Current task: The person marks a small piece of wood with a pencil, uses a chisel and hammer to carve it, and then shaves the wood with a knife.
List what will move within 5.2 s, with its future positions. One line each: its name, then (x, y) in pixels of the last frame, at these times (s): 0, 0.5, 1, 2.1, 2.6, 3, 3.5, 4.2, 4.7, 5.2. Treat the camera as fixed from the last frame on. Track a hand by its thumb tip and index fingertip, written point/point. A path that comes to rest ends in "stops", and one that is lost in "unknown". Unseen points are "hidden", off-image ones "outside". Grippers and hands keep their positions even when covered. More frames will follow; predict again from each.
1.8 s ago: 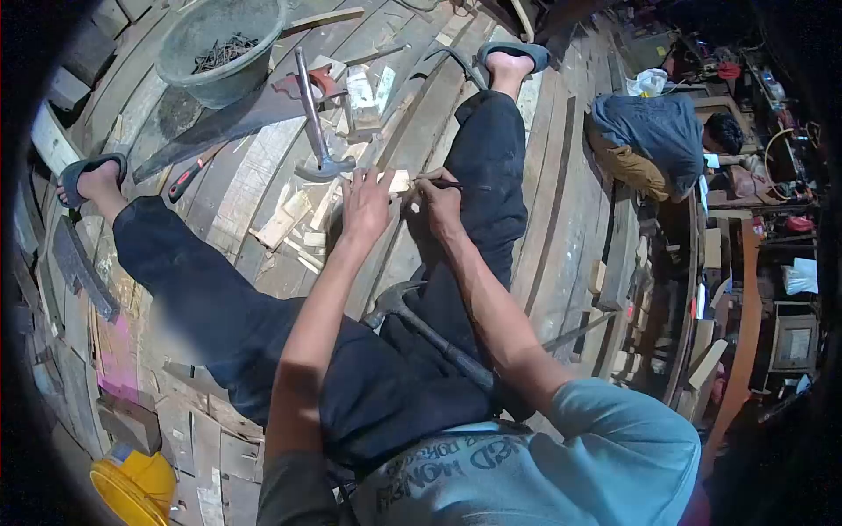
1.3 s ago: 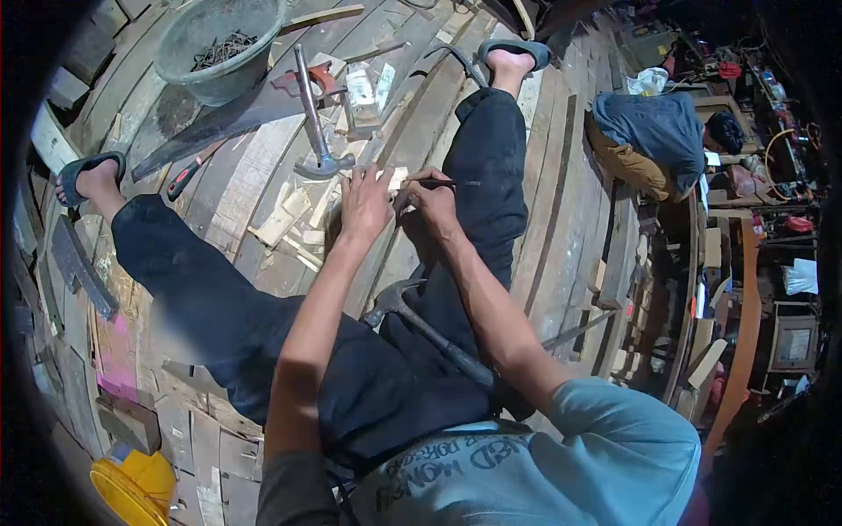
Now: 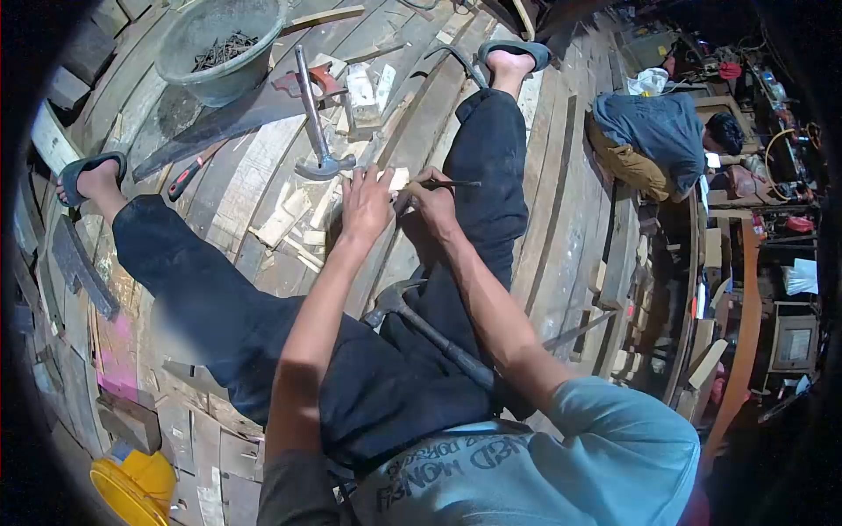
right hand: (408, 185)/(413, 185) (408, 182)/(411, 182) (411, 183)/(415, 183) (415, 182)/(418, 185) (416, 171)/(416, 171) (415, 178)/(413, 172) (417, 179)/(415, 171) (418, 174)/(415, 170) (420, 174)/(421, 165) (419, 173)/(421, 163)

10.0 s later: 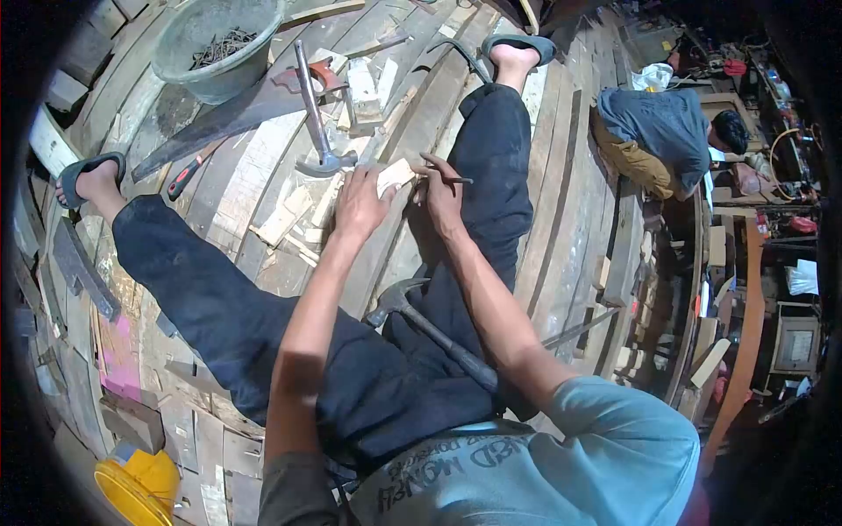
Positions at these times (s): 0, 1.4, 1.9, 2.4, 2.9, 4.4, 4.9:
small pale wooden block: (392, 178) (397, 183) (393, 182) (396, 176) (388, 171) (231, 192) (235, 194)
left hand: (394, 189)/(382, 169) (395, 196)/(386, 169) (397, 196)/(379, 171) (388, 191)/(378, 156) (377, 186)/(369, 157) (231, 209)/(212, 196) (230, 210)/(219, 189)
right hand: (430, 170)/(422, 155) (464, 155)/(429, 159) (422, 165)/(419, 158) (423, 164)/(423, 157) (422, 162)/(417, 155) (411, 169)/(409, 159) (418, 170)/(413, 159)

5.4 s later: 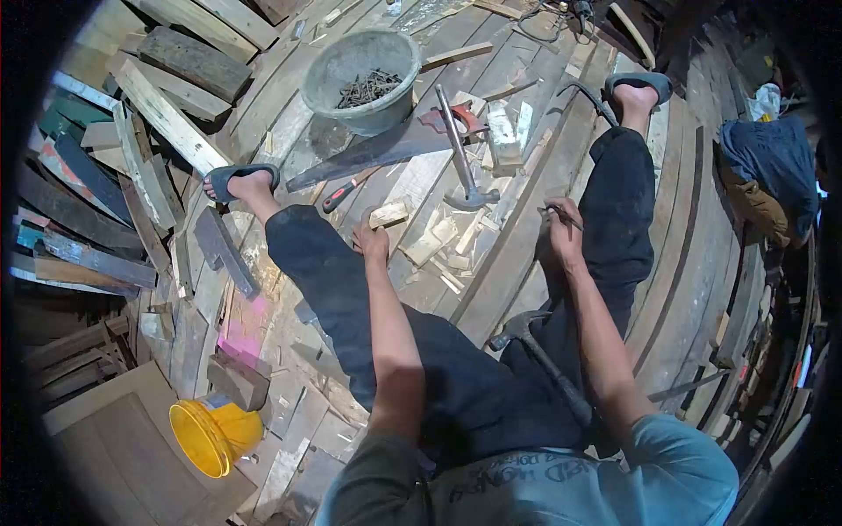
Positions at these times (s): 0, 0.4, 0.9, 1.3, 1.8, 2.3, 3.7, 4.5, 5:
small pale wooden block: (388, 214) (391, 212) (392, 210) (392, 210) (397, 203) (505, 213) (517, 231) stops
left hand: (382, 228)/(372, 208) (389, 226)/(374, 210) (398, 227)/(375, 216) (397, 227)/(375, 216) (402, 218)/(382, 205) (497, 225)/(493, 205) (524, 243)/(517, 220) stops
right hand: (552, 212)/(548, 202) (551, 212)/(547, 203) (550, 212)/(547, 203) (547, 206)/(544, 202) (544, 206)/(543, 200) (554, 198)/(549, 201) (523, 224)/(522, 222) stops

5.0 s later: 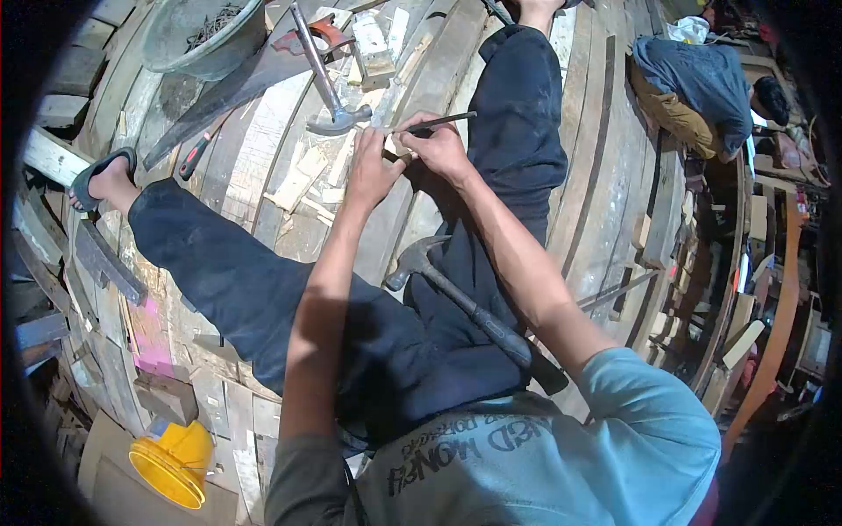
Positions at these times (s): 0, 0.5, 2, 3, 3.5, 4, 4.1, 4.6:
black pencil: (434, 122) (435, 122) (434, 122) (435, 122) (437, 123) (436, 125) (436, 125) (458, 117)
right hand: (400, 137)/(399, 134) (400, 137)/(401, 135) (399, 137)/(400, 134) (402, 135)/(403, 133) (403, 136)/(403, 133) (402, 137)/(403, 134) (402, 138)/(403, 135) (417, 125)/(419, 122)

